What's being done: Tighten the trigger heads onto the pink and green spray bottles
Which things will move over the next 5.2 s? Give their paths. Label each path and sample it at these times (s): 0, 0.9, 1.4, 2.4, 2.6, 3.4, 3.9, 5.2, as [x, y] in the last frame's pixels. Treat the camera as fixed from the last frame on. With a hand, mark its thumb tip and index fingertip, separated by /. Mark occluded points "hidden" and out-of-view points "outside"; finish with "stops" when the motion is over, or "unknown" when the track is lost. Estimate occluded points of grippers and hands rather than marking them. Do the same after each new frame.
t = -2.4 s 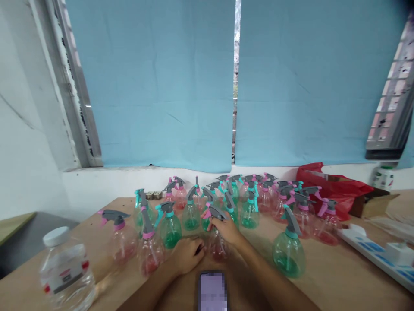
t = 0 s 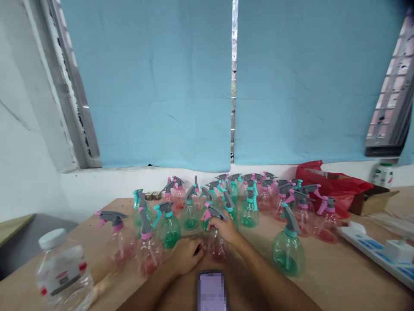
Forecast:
pink spray bottle: [217, 238] [216, 238] [216, 238] [225, 236] [239, 233] [250, 221] stops
right hand: [211, 221]/[207, 220] [211, 222]/[206, 219] [210, 221]/[205, 219] [213, 202]/[219, 212] [234, 199]/[246, 209] [248, 199]/[249, 200] [248, 200]/[248, 202] [283, 214]/[292, 220]

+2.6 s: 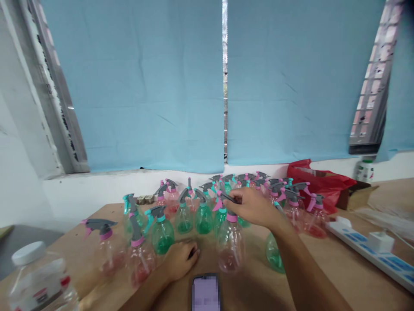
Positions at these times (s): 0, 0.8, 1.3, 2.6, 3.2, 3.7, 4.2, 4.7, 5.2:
pink spray bottle: [230, 238] [243, 223] stops
green spray bottle: [276, 248] [276, 248] [276, 248] [279, 244] [219, 239] [206, 239] [207, 241] stops
right hand: [226, 201]/[238, 211] [241, 200]/[242, 201] [241, 202]/[242, 203] [275, 214]/[283, 219] [212, 216]/[213, 218] [195, 220]/[193, 211] [200, 225]/[193, 219] [203, 226]/[198, 225] [204, 228]/[194, 220]

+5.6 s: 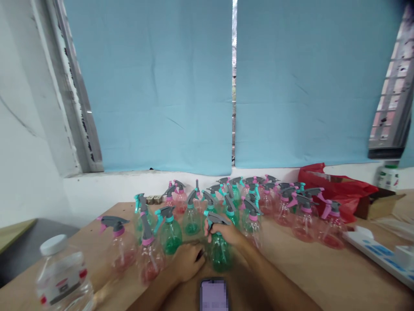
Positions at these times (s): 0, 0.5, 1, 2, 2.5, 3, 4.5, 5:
green spray bottle: [219, 244] [217, 242] [217, 243] [217, 247] [217, 247] [217, 246] [282, 229] [285, 234]
right hand: [212, 231]/[208, 230] [210, 227]/[203, 221] [212, 228]/[206, 223] [213, 231]/[207, 229] [211, 230]/[202, 221] [209, 229]/[204, 226] [282, 205]/[289, 206] unknown

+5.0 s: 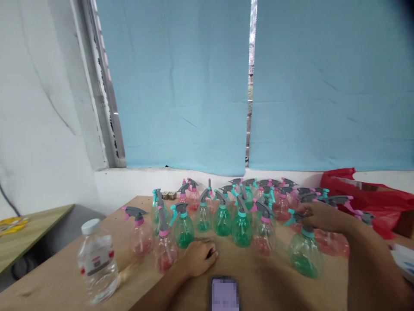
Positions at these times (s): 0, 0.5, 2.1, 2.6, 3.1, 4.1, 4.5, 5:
green spray bottle: [203, 213] [203, 213] [207, 213] [206, 212] [213, 227] [223, 236] stops
left hand: [216, 255]/[212, 258] [216, 254]/[212, 258] [211, 224]/[200, 208] [209, 223]/[201, 210] [215, 244]/[206, 226] [224, 246]/[218, 229] [212, 234]/[212, 233] [217, 237]/[216, 238]

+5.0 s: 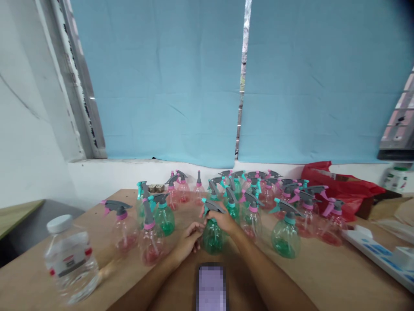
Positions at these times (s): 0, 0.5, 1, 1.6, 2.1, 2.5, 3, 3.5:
green spray bottle: [212, 229] [212, 230] [212, 230] [213, 233] [211, 231] [211, 231] [207, 226] [202, 223]
right hand: [208, 215]/[203, 215] [209, 215]/[201, 211] [209, 216]/[201, 211] [208, 218]/[204, 216] [209, 216]/[202, 213] [209, 216]/[203, 214] [206, 208]/[206, 202] [206, 211]/[208, 199]

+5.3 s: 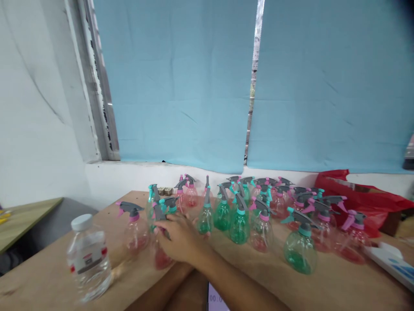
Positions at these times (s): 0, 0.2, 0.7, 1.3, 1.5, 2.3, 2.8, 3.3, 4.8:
pink spray bottle: [162, 243] [173, 240] [211, 221] [213, 239] [217, 240] [219, 241] stops
right hand: [157, 233]/[152, 226] [175, 224]/[171, 223] [223, 196]/[226, 189] [210, 220]/[206, 211] [213, 224]/[203, 218] [215, 225]/[205, 220] [215, 224]/[209, 223] stops

